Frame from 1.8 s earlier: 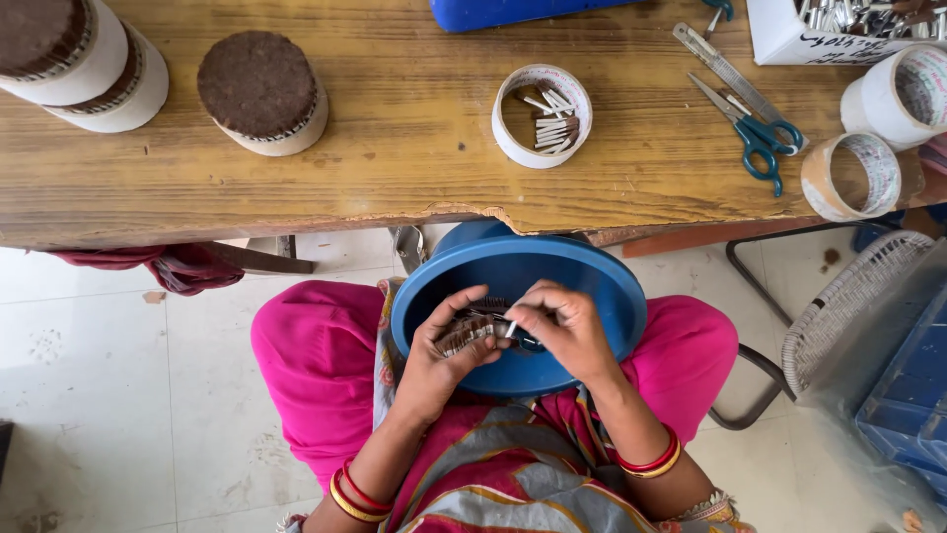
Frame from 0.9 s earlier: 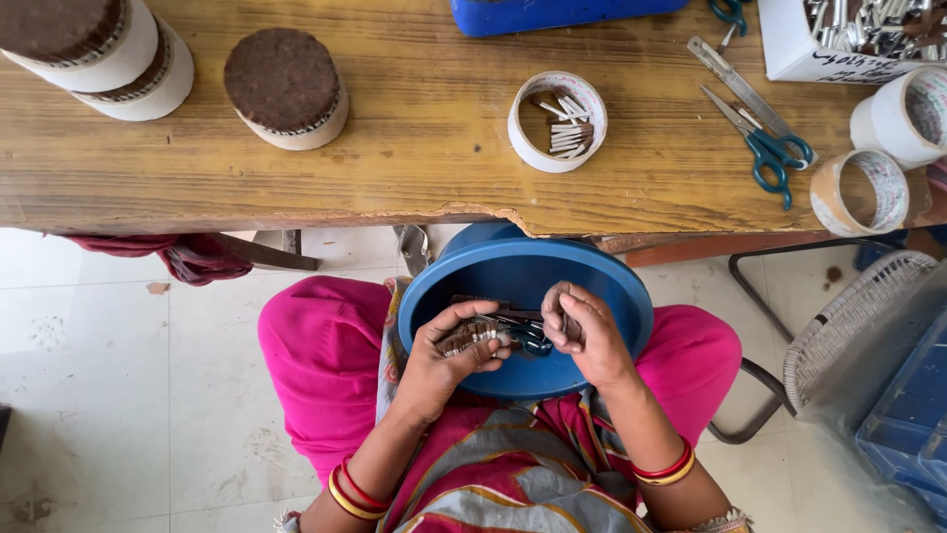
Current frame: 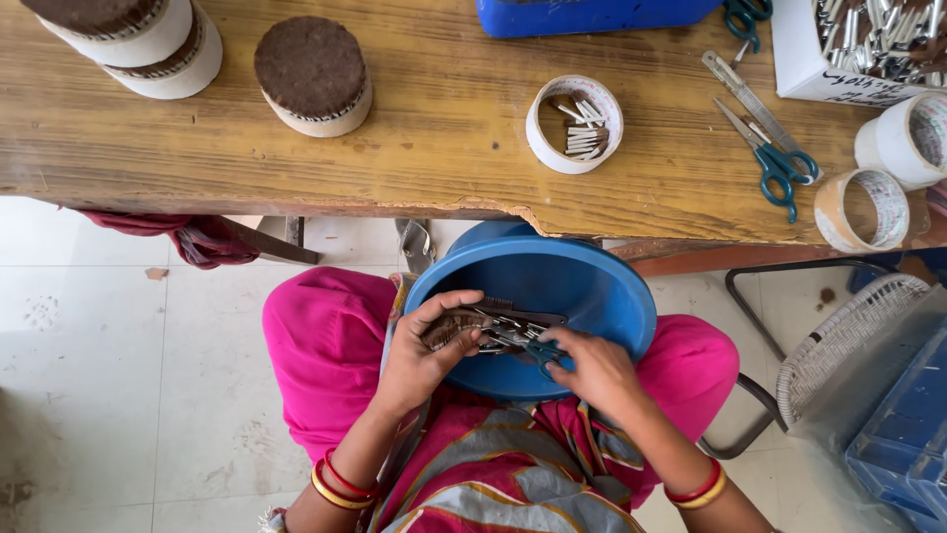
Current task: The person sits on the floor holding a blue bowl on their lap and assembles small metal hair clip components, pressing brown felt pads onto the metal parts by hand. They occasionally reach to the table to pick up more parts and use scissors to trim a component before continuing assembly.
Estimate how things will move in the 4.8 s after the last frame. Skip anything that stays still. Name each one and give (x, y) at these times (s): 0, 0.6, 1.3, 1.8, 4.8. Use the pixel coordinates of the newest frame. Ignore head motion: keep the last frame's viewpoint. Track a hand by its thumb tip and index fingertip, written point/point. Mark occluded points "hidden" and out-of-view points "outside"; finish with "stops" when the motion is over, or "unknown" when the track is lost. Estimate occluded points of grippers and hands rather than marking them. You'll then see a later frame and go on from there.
bunch of metal ferrules with brown bristles: (448, 329) (455, 344) (476, 338) (468, 337) hidden
teal-handled scissors: (530, 346) (536, 348) (544, 334) (550, 321) (550, 321)
left hand: (474, 333)/(478, 295) (486, 356)/(492, 285) (504, 349)/(497, 284) (501, 343)/(494, 289) (537, 309)/(554, 270)
right hand: (550, 368)/(547, 335) (570, 383)/(549, 335) (518, 336)/(510, 321) (523, 313)/(516, 309) (515, 288)/(509, 283)

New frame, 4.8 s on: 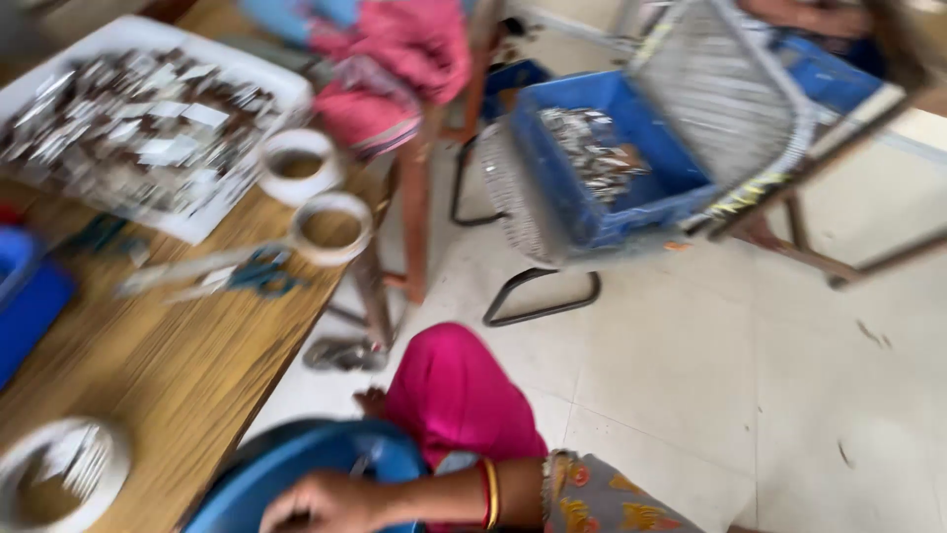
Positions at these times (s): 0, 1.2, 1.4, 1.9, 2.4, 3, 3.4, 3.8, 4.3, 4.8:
left hand: (325, 509)/(304, 464) outside outside outside outside outside outside outside outside outside
right hand: outside (286, 509)/(263, 523) outside outside outside (270, 521)/(277, 526) outside outside outside (274, 527)/(289, 526)

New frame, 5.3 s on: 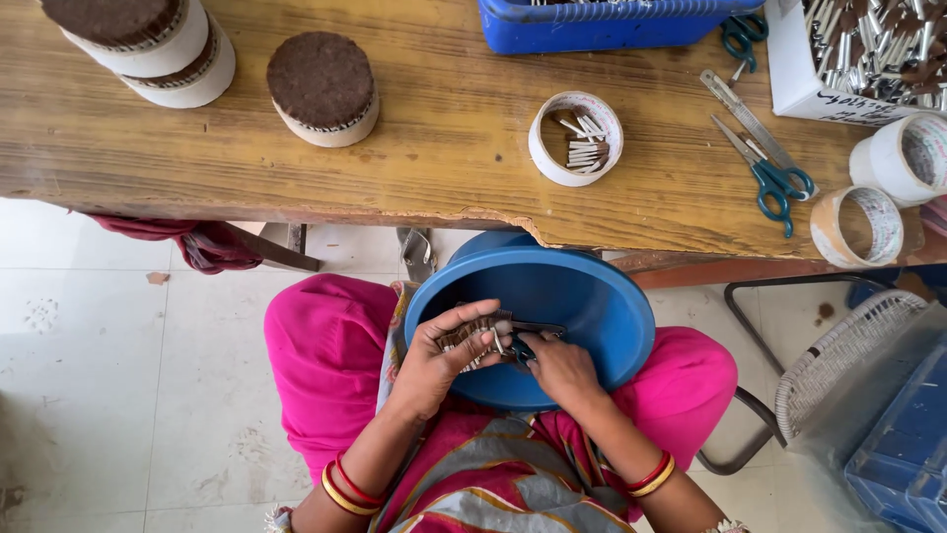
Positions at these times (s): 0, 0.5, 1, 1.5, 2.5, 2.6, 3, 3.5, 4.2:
bunch of metal ferrules with brown bristles: (465, 336) (459, 337) (464, 356) (486, 351) (470, 335) (468, 337) (472, 339) (470, 359) (486, 351)
teal-handled scissors: (522, 348) (544, 346) (536, 358) stops
left hand: (487, 335)/(495, 303) (482, 337)/(491, 310) (497, 371)/(511, 308) (509, 362)/(506, 300) (498, 341)/(494, 294) (496, 345)/(492, 295) (495, 345)/(495, 295) (478, 330)/(491, 312) (509, 358)/(489, 286)
right hand: (531, 364)/(522, 334) (559, 372)/(556, 334) (574, 392)/(545, 343) (527, 364)/(514, 342) (508, 327)/(504, 321) (516, 309)/(512, 310) (514, 313)/(507, 316) (555, 69)/(569, 48) (546, 377)/(495, 339)

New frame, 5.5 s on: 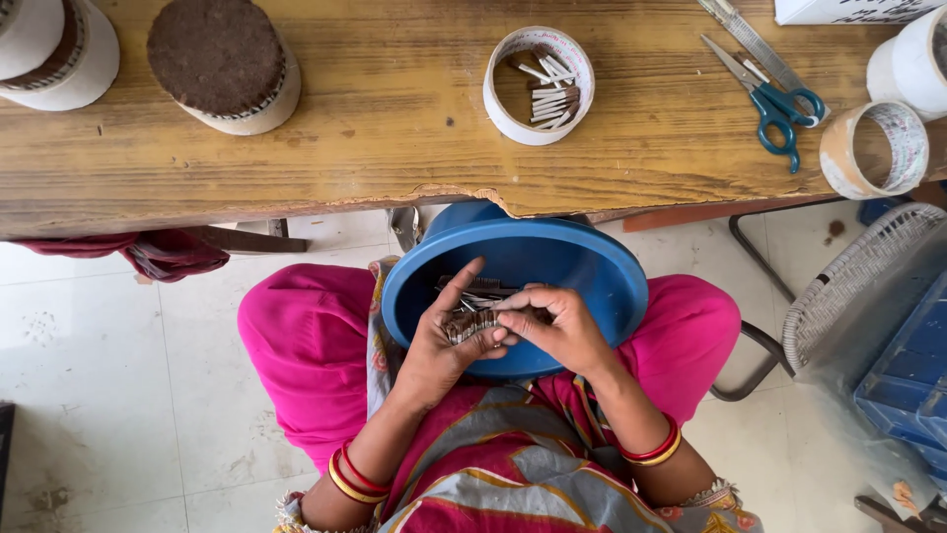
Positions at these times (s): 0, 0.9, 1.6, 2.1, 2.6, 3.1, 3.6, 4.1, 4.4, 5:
bunch of metal ferrules with brown bristles: (471, 324) (468, 328) (463, 328) (461, 329) (464, 322) (446, 312) (452, 321) (459, 312) (463, 322) (467, 326)
left hand: (498, 333)/(478, 262) (497, 335)/(480, 261) (494, 337)/(483, 264) (493, 336)/(486, 268) (492, 330)/(482, 271) (470, 315)/(467, 264) (485, 325)/(472, 254) (485, 318)/(489, 269) (488, 327)/(479, 263) (495, 336)/(486, 261)
right hand: (505, 318)/(500, 312) (536, 277)/(529, 291) (493, 313)/(493, 320) (483, 317)/(479, 322) (497, 309)/(486, 305) (598, 85)/(598, 42) (516, 270)/(511, 278) (547, 278)/(546, 297) (511, 293)/(506, 297) (516, 285)/(515, 297)

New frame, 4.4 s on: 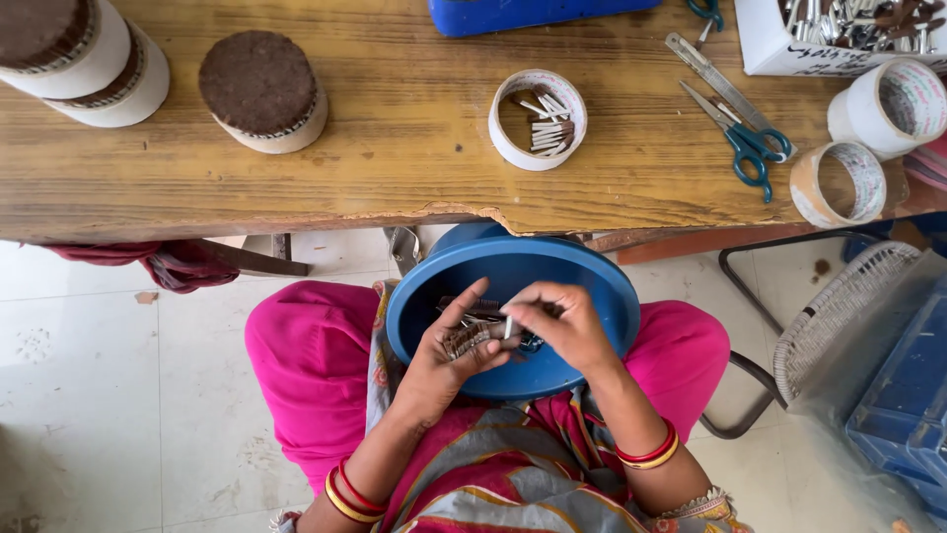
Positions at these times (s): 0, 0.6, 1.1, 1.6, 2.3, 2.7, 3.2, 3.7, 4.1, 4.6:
left hand: (495, 344)/(486, 283) (501, 352)/(493, 282) (493, 340)/(486, 290) (483, 341)/(475, 281) (496, 343)/(484, 279) (498, 345)/(487, 276) (501, 350)/(488, 280) (494, 338)/(481, 281) (462, 310)/(463, 291) (494, 339)/(481, 277)
right hand: (516, 313)/(512, 317) (521, 305)/(520, 317) (495, 320)/(494, 316) (505, 288)/(503, 286) (508, 318)/(506, 322) (525, 286)/(526, 303) (518, 281)/(518, 297) (500, 308)/(499, 311) (588, 127)/(579, 125) (554, 292)/(550, 313)

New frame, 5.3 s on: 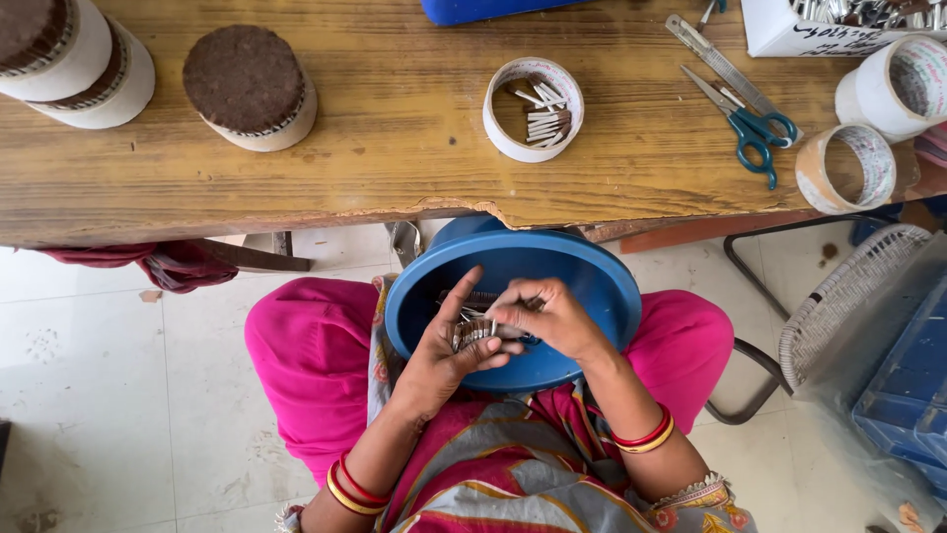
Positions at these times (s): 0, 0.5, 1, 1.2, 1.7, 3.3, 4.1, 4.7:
bunch of metal ferrules with brown bristles: (473, 333) (469, 333) (458, 325) (456, 319) (476, 329) hidden (453, 339) (474, 350)
left hand: (497, 340)/(477, 271) (493, 341)/(476, 270) (476, 323)/(459, 271) (457, 316)/(455, 292) (497, 337)/(486, 277) (511, 270)/(536, 283) (463, 349)/(448, 277) (490, 362)/(480, 284)
right hand: (497, 312)/(493, 316) (486, 317)/(481, 321) (492, 311)/(497, 307) (578, 70)/(594, 14) (511, 309)/(504, 309) (531, 332)/(518, 323) (479, 308)/(476, 300) (503, 326)/(498, 327)

